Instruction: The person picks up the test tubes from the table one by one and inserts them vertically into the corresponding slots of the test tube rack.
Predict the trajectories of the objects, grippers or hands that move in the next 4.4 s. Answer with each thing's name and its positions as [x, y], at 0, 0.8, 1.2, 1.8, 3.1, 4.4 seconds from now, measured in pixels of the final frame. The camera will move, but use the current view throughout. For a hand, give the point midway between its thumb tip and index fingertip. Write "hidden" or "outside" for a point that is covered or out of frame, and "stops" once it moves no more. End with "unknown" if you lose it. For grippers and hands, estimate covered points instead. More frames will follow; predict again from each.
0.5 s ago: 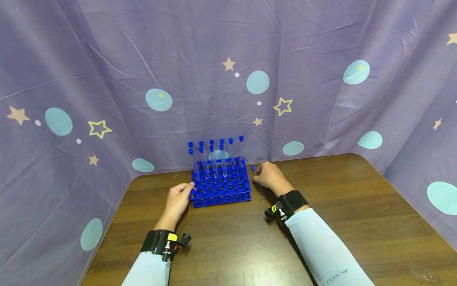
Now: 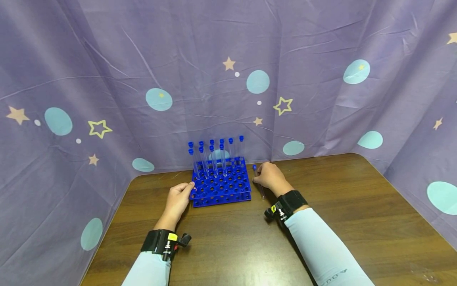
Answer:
clear test tube with blue cap: [259, 182] [260, 179] [260, 174] [258, 168] [254, 155] [234, 150]
right hand: [249, 179] [251, 171] [253, 166] [253, 159] [250, 147] [229, 143]

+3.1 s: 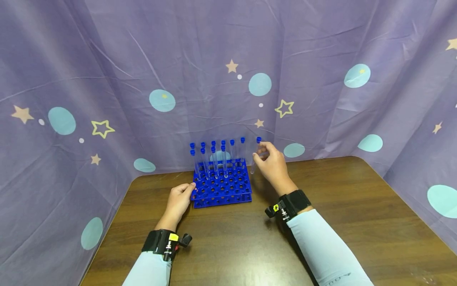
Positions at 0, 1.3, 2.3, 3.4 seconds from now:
clear test tube with blue cap: [256, 156] [236, 152] [234, 161] [235, 162]
right hand: [251, 149] [231, 145] [228, 155] [229, 159]

